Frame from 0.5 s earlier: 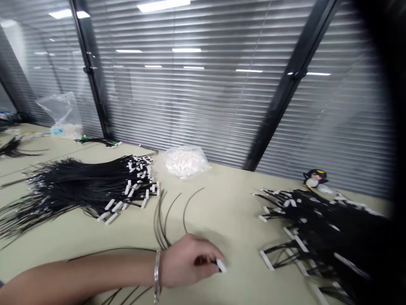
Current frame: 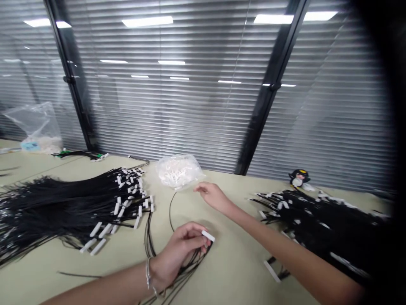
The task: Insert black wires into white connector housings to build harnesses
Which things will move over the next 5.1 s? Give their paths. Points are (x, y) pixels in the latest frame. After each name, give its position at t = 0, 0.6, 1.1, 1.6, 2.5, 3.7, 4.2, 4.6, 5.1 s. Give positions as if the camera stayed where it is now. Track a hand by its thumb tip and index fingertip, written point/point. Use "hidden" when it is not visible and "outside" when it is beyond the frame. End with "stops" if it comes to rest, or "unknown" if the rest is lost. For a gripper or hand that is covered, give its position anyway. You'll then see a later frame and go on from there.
black wire bundle with white connector: (187, 264) (186, 261) (185, 260) (217, 272) (220, 225) (233, 254) (231, 252) (230, 253) (202, 264)
white connector housing: hidden hidden (176, 173) (191, 183) (240, 214) (195, 240) (193, 243) (192, 247) (186, 247)
left hand: (210, 239)/(210, 235) (205, 235)/(205, 231) (206, 234)/(207, 228) (227, 238)/(226, 238) (188, 241)/(190, 235) (188, 248)/(188, 241) (189, 249)/(190, 242) (191, 251)/(189, 244) (189, 250)/(193, 245)
right hand: (194, 191)/(193, 191) (167, 179)/(169, 175) (173, 174)/(174, 171) (210, 249)/(204, 244) (239, 218)/(239, 215) (195, 242)/(189, 241) (195, 242)/(188, 246) (194, 244)/(189, 253) (198, 252)/(198, 263)

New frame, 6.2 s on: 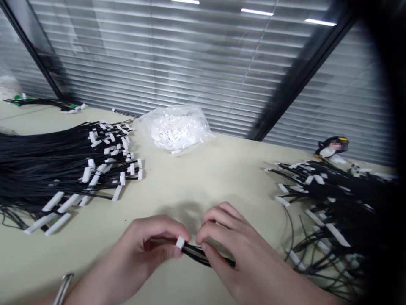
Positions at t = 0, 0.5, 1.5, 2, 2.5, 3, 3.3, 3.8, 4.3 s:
black wire bundle with white connector: (204, 258) (202, 260) (208, 263) (238, 273) (242, 271) (243, 287) (218, 284) (216, 287) (216, 287)
white connector housing: (180, 243) (181, 244) (181, 242) (178, 230) (176, 224) (179, 234) (180, 239) (183, 238) (185, 240)
left hand: (183, 247)/(190, 247) (183, 247)/(192, 249) (184, 246)/(191, 246) (184, 241)/(188, 232) (180, 236)/(184, 219) (184, 248)/(185, 221) (187, 251)/(183, 235) (188, 253)/(187, 236) (187, 254)/(191, 235)
right hand: (204, 241)/(199, 255) (201, 247)/(198, 260) (205, 242)/(200, 252) (248, 210)/(228, 212) unknown

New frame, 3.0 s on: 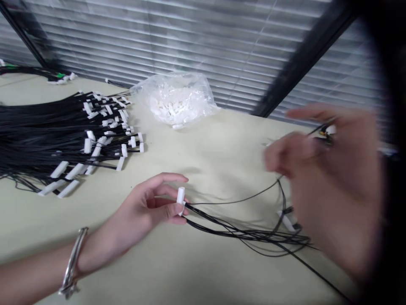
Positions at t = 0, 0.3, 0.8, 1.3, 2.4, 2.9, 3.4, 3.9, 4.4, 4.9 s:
black wire bundle with white connector: (238, 233) (216, 232) (213, 234) (214, 234) (214, 234) (213, 234) (214, 231) (212, 233) (200, 223) (205, 228)
white connector housing: (181, 196) (182, 199) (185, 199) (187, 200) (188, 199) (190, 202) (194, 204) (191, 204) (181, 199) (184, 204)
left hand: (186, 206)/(186, 185) (188, 208)/(184, 197) (190, 210)/(188, 197) (188, 211)/(192, 196) (191, 211)/(194, 195) (191, 214)/(199, 200) (192, 216)/(198, 194) (194, 218)/(198, 201) (186, 206)/(186, 197) (186, 212)/(189, 200)

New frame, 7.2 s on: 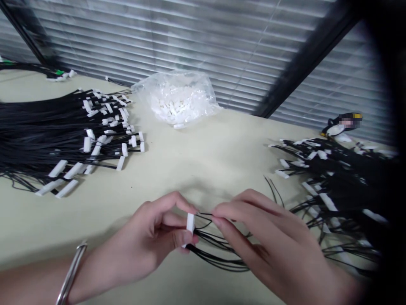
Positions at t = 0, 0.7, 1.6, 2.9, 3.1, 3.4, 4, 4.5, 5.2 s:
black wire bundle with white connector: (225, 254) (219, 255) (216, 256) (242, 254) (242, 257) (243, 263) (223, 240) (213, 225) (210, 225)
white connector housing: (191, 223) (190, 221) (192, 226) (183, 203) (184, 204) (186, 203) (186, 202) (185, 198) (186, 203)
left hand: (195, 232)/(193, 220) (195, 230)/(185, 221) (197, 233)/(190, 226) (193, 213)/(190, 210) (193, 215)/(192, 213) (193, 215)/(195, 197) (191, 210)/(193, 194) (190, 207)/(194, 193) (188, 212)/(193, 197)
right hand: (226, 220)/(218, 230) (223, 224)/(221, 236) (218, 225)/(212, 235) (259, 155)/(251, 148) (259, 153)/(254, 148) (252, 154)/(246, 153) (239, 230)/(231, 247) (211, 219)/(197, 212) (224, 232)/(199, 226)

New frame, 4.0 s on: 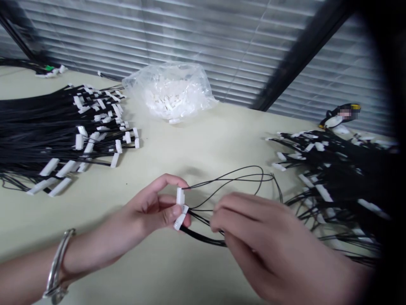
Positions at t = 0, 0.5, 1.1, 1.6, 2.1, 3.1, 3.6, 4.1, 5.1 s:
black wire bundle with white connector: (216, 233) (207, 219) (204, 219) (206, 214) (212, 228) (214, 229) (234, 217) (231, 222) (216, 251)
white connector housing: (180, 197) (178, 192) (179, 198) (179, 204) (180, 207) (177, 203) (170, 187) (170, 191) (177, 215)
left hand: (184, 204)/(187, 189) (183, 201)/(187, 187) (182, 206)/(186, 191) (185, 211)/(189, 208) (182, 213)/(183, 208) (183, 210)/(184, 203) (176, 194)/(172, 181) (176, 198)/(171, 185) (185, 225)/(178, 212)
right hand: (232, 222)/(224, 239) (205, 213)/(192, 206) (218, 225)/(194, 220) (215, 221)/(203, 228) (199, 213)/(195, 227) (206, 208)/(211, 225) unknown

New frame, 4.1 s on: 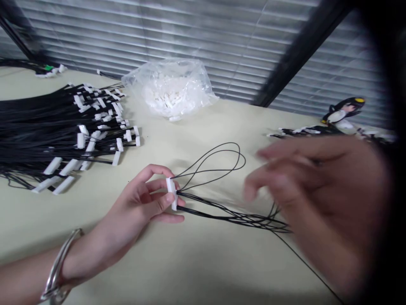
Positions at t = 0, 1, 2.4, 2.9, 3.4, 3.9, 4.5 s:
black wire bundle with white connector: (232, 216) (217, 244) (212, 252) (228, 246) (236, 265) (236, 248) (206, 232)
white connector housing: (171, 187) (179, 210) (184, 218) (181, 216) (183, 216) (178, 206) (178, 205)
left hand: (177, 195)/(172, 181) (187, 221)/(179, 208) (194, 228)/(188, 223) (190, 222)/(177, 217) (190, 224)/(173, 216) (186, 215)/(170, 209) (187, 214)/(170, 210)
right hand: (248, 190)/(238, 186) (213, 216)/(207, 218) (207, 229)/(196, 223) (217, 190)/(212, 176) (233, 163)/(229, 173) (250, 166)/(254, 157) (210, 228)/(211, 239)

